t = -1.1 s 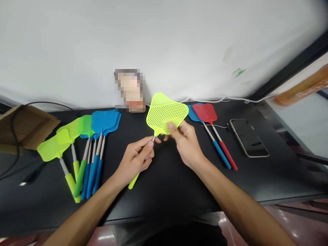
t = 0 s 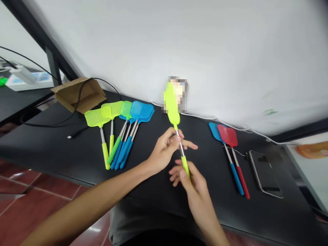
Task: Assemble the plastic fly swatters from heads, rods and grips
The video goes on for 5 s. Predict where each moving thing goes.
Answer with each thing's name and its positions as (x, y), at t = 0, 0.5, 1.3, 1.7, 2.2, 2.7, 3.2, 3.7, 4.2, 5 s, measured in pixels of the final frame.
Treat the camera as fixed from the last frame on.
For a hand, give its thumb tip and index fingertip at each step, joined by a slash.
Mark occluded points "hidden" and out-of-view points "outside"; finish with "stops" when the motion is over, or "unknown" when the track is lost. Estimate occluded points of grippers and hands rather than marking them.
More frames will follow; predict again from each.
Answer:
lime green fly swatter: (177, 132) (231, 146) (234, 153) stops
blue mesh swatter head: (139, 111) (139, 111) (126, 93) (162, 96) (154, 99) (141, 80) (199, 109) (204, 122) (209, 124) (188, 140)
telescopic metal rod: (132, 130) (132, 130) (127, 122) (177, 126) (175, 130) (158, 128) (175, 149) (177, 158) (182, 152) (163, 134)
blue handle grip: (122, 153) (122, 153) (128, 157) (189, 143) (186, 146) (193, 144) (200, 148) hidden hidden hidden
left hand: (183, 136)/(183, 140) (183, 151)/(188, 151) (131, 127)/(129, 136) (189, 131)/(186, 136) (185, 131)/(185, 136) (157, 115)/(158, 110) (187, 131)/(190, 137) (191, 140)/(190, 151) (194, 143)/(190, 155) (165, 115)/(169, 118)
right hand: (184, 166)/(177, 162) (246, 179)/(242, 177) (220, 149)/(216, 145) (191, 145)/(183, 148) (189, 145)/(179, 150) (192, 144)/(190, 144) (211, 127)/(204, 126) (200, 136)/(195, 138) (209, 133)/(202, 139) (194, 139)/(194, 141)

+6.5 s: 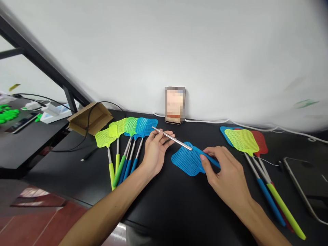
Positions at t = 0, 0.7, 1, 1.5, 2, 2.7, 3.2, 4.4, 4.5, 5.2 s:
telescopic metal rod: (172, 138) (173, 138) (174, 139) (178, 141) (179, 142) (181, 142) (191, 142) (207, 156) (208, 157) (207, 159)
blue handle grip: (207, 157) (207, 159) (208, 159) (207, 159) (208, 161) (207, 158) (179, 176) (182, 164) (182, 164) (183, 167)
left hand: (163, 131)/(162, 132) (164, 132)/(163, 132) (167, 132)/(167, 134) (176, 135)/(176, 138) (176, 135)/(179, 138) (177, 137)/(179, 139) (193, 151)/(196, 158) (199, 162)/(201, 168) (199, 163)/(199, 172) (201, 165)/(202, 172)
right hand: (204, 156)/(204, 155) (203, 158)/(202, 155) (204, 158)/(203, 154) (202, 159)/(201, 155) (202, 160)/(202, 158) (204, 159)/(202, 156) (192, 167)/(191, 171) (219, 150)/(216, 150) (221, 151)/(217, 150) (219, 152)/(214, 153)

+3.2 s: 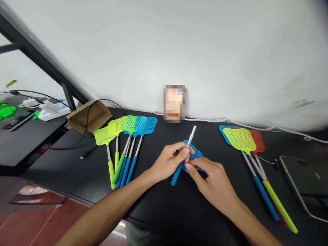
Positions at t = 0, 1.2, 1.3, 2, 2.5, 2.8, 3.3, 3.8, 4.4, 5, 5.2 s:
telescopic metal rod: (190, 140) (205, 154) (206, 154) (205, 157) (231, 152) (229, 153) (203, 157) (210, 156) (235, 153) (194, 141) (176, 127)
blue handle grip: (177, 173) (181, 161) (181, 162) (182, 164) hidden hidden hidden hidden hidden hidden (163, 163)
left hand: (192, 149)/(194, 155) (197, 160)/(199, 166) (197, 160)/(197, 169) (199, 162)/(200, 169) (197, 164)/(197, 170) (195, 163)/(194, 169) (197, 162)/(194, 170) (199, 162)/(197, 172) (195, 162)/(191, 171) (190, 149)/(189, 158) (175, 133)/(181, 137)
right hand: (190, 164)/(189, 168) (217, 148)/(215, 147) (218, 148)/(215, 148) (217, 150)/(212, 151) (276, 136)/(272, 145) (279, 137)/(264, 145) (213, 154)/(204, 156) (235, 146)/(226, 151) (291, 134)/(275, 143) (212, 146)/(200, 147) (194, 152)/(197, 146)

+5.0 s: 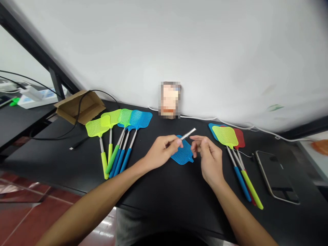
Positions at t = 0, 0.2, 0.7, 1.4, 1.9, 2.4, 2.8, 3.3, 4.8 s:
blue mesh swatter head: (181, 150) (181, 150) (192, 148) (220, 127) (219, 127) (208, 131) (213, 132) (211, 131) (228, 131)
telescopic metal rod: (187, 135) (172, 121) (174, 132) (189, 150) (187, 149) (181, 152) (185, 149) (184, 156) (241, 155)
blue handle grip: hidden (158, 153) (161, 161) (160, 172) (159, 171) (154, 174) (151, 178) (156, 180) hidden
left hand: (183, 141)/(182, 150) (171, 126)/(175, 130) (175, 131)/(181, 136) (191, 156)/(188, 155) (191, 153)/(189, 153) (188, 150)/(191, 154) (190, 153)/(189, 150) (190, 154)/(196, 158) (192, 165)/(192, 165)
right hand: (202, 139)/(192, 141) (187, 145)/(189, 141) (191, 146)/(197, 152) (215, 136)/(215, 139) (213, 137)/(211, 142) (204, 140)/(199, 147) (212, 138)/(209, 141) (210, 138)/(204, 150) (247, 164)/(247, 158)

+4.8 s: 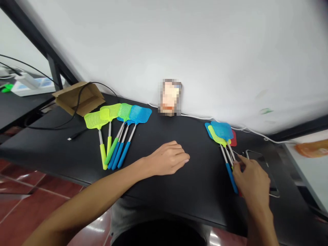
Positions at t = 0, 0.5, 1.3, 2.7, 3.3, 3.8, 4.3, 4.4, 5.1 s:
blue mesh swatter head: (140, 115) (140, 115) (152, 106) (115, 88) (179, 111) (192, 129) (196, 131) (196, 132) (179, 145)
telescopic metal rod: (132, 133) (132, 133) (172, 130) (145, 117) (160, 149) (162, 162) (165, 161) (166, 162) (158, 142)
blue handle grip: (124, 155) (147, 149) (181, 142) (193, 140) (191, 142) hidden hidden hidden hidden
left hand: (187, 160)/(188, 160) (135, 137)/(130, 140) (179, 131)/(176, 135) (144, 109)/(145, 111) (170, 128)/(173, 135) (180, 143)/(179, 153) (182, 145)/(181, 155) (183, 146)/(181, 156) (163, 124)/(162, 129)
right hand: (236, 161)/(237, 156) (190, 138)/(186, 135) (184, 145)/(178, 149) (191, 141)/(189, 138) (187, 141)/(186, 137) (193, 140)/(189, 147) (192, 144)/(190, 145) (194, 141)/(191, 146) (185, 145)/(187, 145)

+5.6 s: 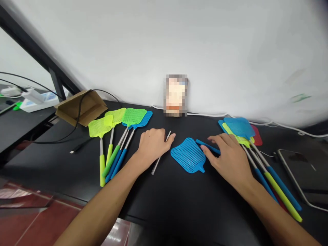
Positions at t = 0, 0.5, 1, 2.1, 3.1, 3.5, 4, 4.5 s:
telescopic metal rod: (161, 153) (166, 140) (173, 131) (175, 131) (178, 136) (176, 137) (183, 138) (201, 156)
blue handle grip: (208, 146) (207, 140) (212, 145) (213, 149) (203, 151) (205, 158) (185, 177) (165, 185)
left hand: (174, 135)/(164, 143) (168, 125)/(167, 135) (165, 124)/(164, 127) (170, 124)/(167, 129) (180, 130)/(183, 139) (181, 132)/(183, 140) (185, 135)/(188, 154) (202, 155)/(197, 171)
right hand: (204, 146)/(207, 141) (209, 143)/(209, 144) (210, 147)/(208, 143) (209, 150)/(208, 145) (203, 154)/(200, 148) (202, 158)/(199, 155) (192, 162)/(195, 176) (208, 147)/(204, 153)

